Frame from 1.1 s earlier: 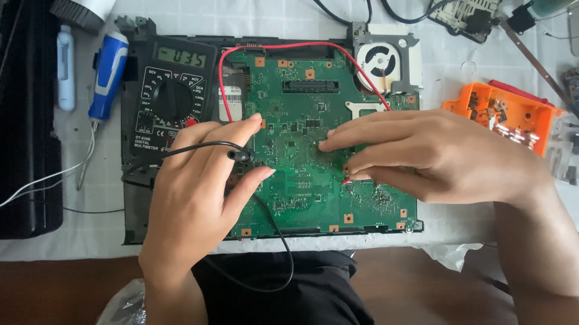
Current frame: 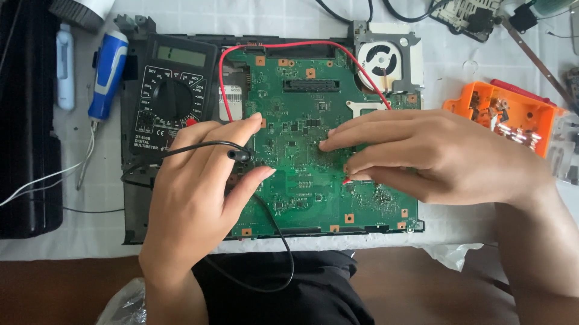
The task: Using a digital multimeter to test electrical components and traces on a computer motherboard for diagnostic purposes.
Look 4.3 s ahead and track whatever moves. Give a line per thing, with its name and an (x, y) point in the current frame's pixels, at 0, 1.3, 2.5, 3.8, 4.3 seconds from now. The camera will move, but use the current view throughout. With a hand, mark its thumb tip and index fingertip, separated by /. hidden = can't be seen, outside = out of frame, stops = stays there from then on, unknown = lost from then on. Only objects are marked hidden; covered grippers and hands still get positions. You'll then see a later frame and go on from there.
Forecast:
red multimeter probe: (348, 175) (318, 190) stops
right hand: (365, 175)/(350, 173) (328, 194)/(318, 186) stops

